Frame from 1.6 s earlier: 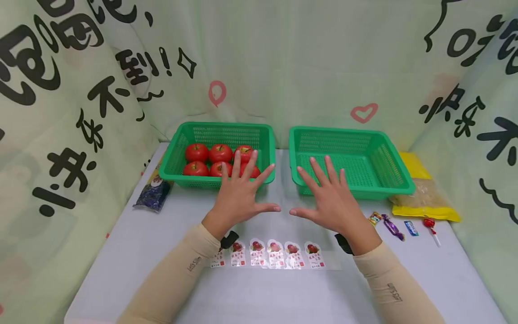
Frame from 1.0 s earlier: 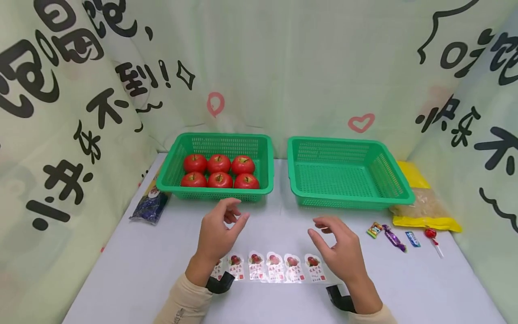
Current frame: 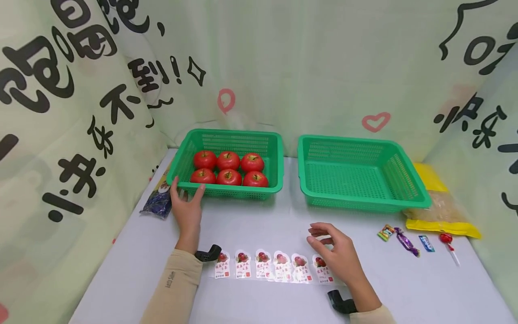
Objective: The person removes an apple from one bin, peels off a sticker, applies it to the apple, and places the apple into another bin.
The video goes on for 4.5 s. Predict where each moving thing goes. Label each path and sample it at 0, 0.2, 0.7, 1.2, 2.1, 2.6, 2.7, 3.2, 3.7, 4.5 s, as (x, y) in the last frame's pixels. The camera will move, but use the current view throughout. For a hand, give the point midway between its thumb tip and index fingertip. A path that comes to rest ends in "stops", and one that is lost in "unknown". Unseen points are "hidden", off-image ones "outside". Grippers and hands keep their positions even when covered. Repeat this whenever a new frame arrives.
red apple: (256, 180) (256, 180) (256, 180) (252, 180) (263, 167) (301, 213) (304, 219) (298, 222) stops
left hand: (198, 180) (198, 180) (200, 181) (200, 181) (200, 181) (200, 180) (200, 181) (200, 181) (197, 180) (228, 254)
right hand: (313, 229) (299, 220) (259, 172) (254, 178) (267, 163) (308, 206) (310, 213) (302, 218) (299, 218) (278, 222)

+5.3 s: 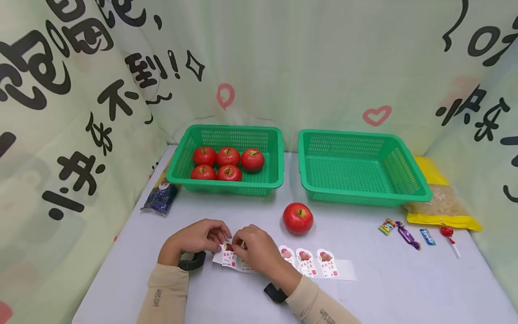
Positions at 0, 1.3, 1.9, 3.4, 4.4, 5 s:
red apple: (298, 218) (298, 218) (298, 219) (288, 216) (286, 214) (297, 222)
white fruit sticker: (230, 255) (309, 234) (314, 233) (292, 222) (289, 213) (307, 224)
left hand: (233, 243) (264, 222) (306, 216) (292, 207) (291, 208) (305, 217)
right hand: (241, 244) (325, 227) (329, 225) (304, 208) (300, 212) (310, 216)

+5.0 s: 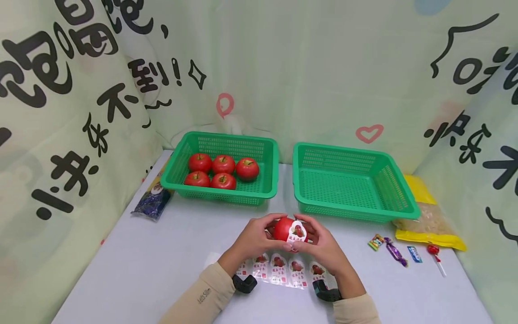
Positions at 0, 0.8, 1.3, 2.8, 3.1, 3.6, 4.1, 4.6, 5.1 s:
red apple: (287, 231) (335, 199) (313, 192) stops
red apple: (223, 182) (223, 182) (223, 182) (223, 182) (223, 182) (223, 182) (223, 182) (221, 181) (240, 180)
white fruit sticker: (297, 233) (340, 204) (308, 192) stops
left hand: (295, 227) (308, 189) (310, 189) (258, 197) (206, 186) (193, 182) stops
right hand: (300, 226) (342, 191) (316, 188) (318, 227) (318, 225) (305, 218) (232, 172) (223, 182) (239, 175)

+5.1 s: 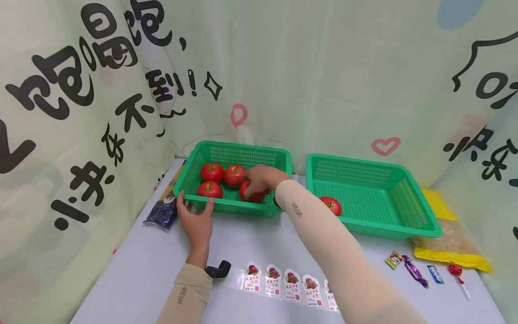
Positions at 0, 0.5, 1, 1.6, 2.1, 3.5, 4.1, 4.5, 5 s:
red apple: (253, 191) (296, 214) (308, 245) (302, 246) (301, 245) (304, 247) stops
white fruit sticker: (253, 277) (253, 277) (253, 277) (253, 277) (253, 277) (254, 278) (275, 285) (312, 270) (315, 265)
left hand: (206, 193) (205, 193) (206, 193) (201, 193) (247, 248) (249, 276) (249, 275) (265, 254) (310, 247)
right hand: (252, 186) (297, 211) (314, 240) (306, 240) (305, 239) (259, 268) (284, 278) (321, 258) (325, 254)

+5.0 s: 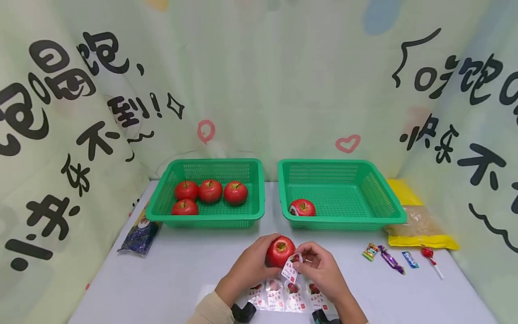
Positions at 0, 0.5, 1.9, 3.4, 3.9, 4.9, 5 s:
red apple: (281, 252) (269, 239) (269, 240) (276, 247) (314, 247) (329, 206) (330, 205)
white fruit sticker: (291, 267) (296, 263) (278, 244) (281, 246) (323, 259) (325, 210) (325, 209)
left hand: (289, 250) (277, 232) (275, 229) (283, 241) (296, 203) (300, 201) (301, 201)
right hand: (301, 255) (303, 248) (287, 230) (288, 243) (320, 241) (329, 194) (330, 198)

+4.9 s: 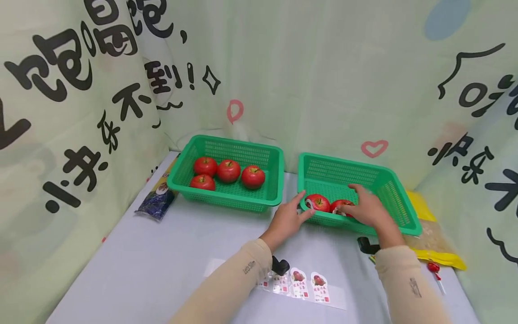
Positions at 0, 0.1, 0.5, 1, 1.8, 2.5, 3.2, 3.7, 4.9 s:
red apple: (253, 177) (253, 177) (253, 177) (253, 177) (253, 177) (253, 178) (259, 170) (288, 233) (285, 235)
left hand: (315, 199) (316, 199) (317, 200) (223, 194) (188, 185) stops
right hand: (345, 197) (347, 201) (321, 239) (313, 245) (264, 183) (254, 180) (263, 170) (298, 226) (298, 229)

